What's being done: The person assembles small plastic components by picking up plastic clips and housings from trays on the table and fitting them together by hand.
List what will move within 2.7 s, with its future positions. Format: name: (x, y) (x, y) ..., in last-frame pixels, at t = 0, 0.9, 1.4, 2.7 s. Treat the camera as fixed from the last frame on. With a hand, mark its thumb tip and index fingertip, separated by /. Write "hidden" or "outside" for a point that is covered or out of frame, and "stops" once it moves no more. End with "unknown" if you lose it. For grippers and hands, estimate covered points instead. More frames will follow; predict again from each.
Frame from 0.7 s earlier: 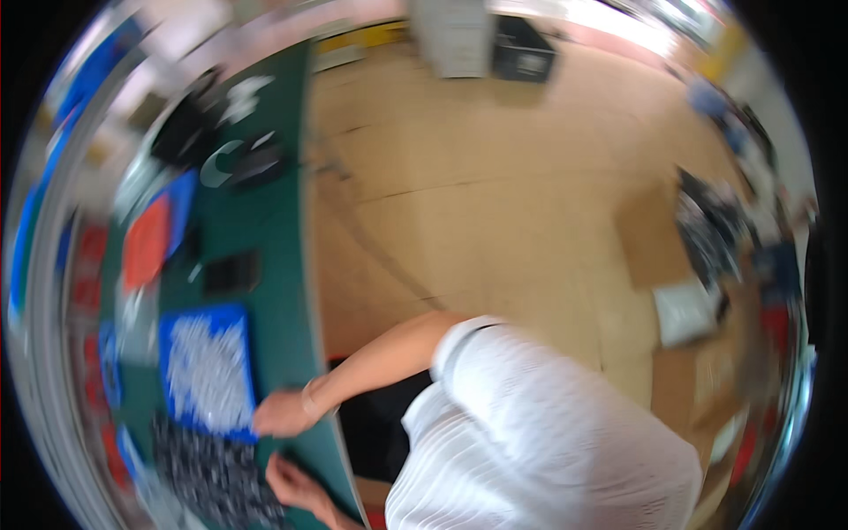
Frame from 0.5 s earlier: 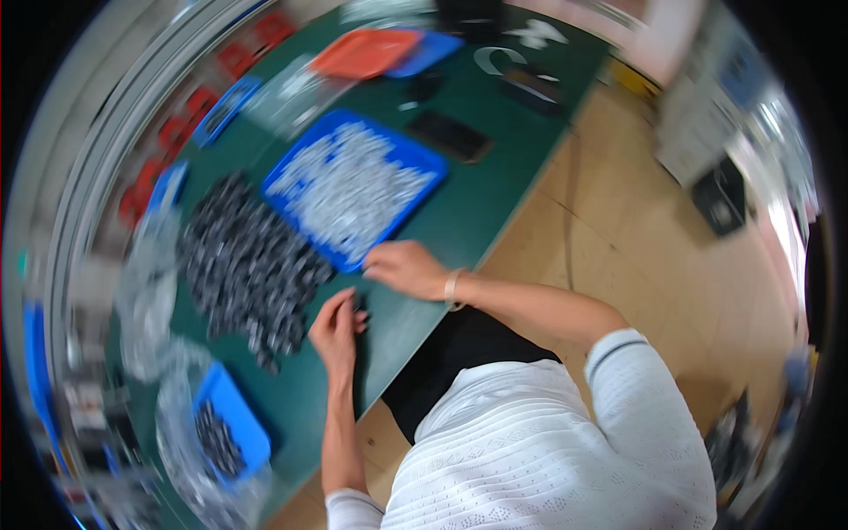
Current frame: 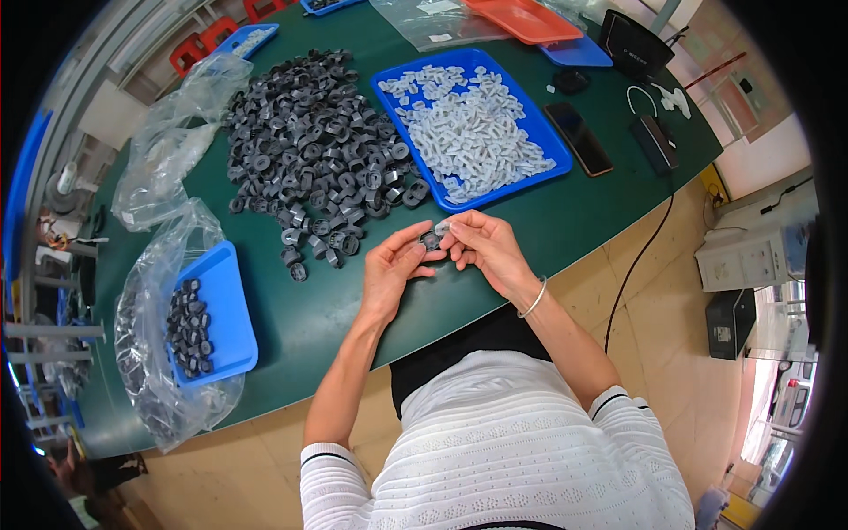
small white plastic clip: (444, 227) (441, 240) (437, 245) hidden
right hand: (455, 226)/(444, 226) (450, 241)/(453, 236) (445, 247)/(451, 241) (443, 247)/(438, 236)

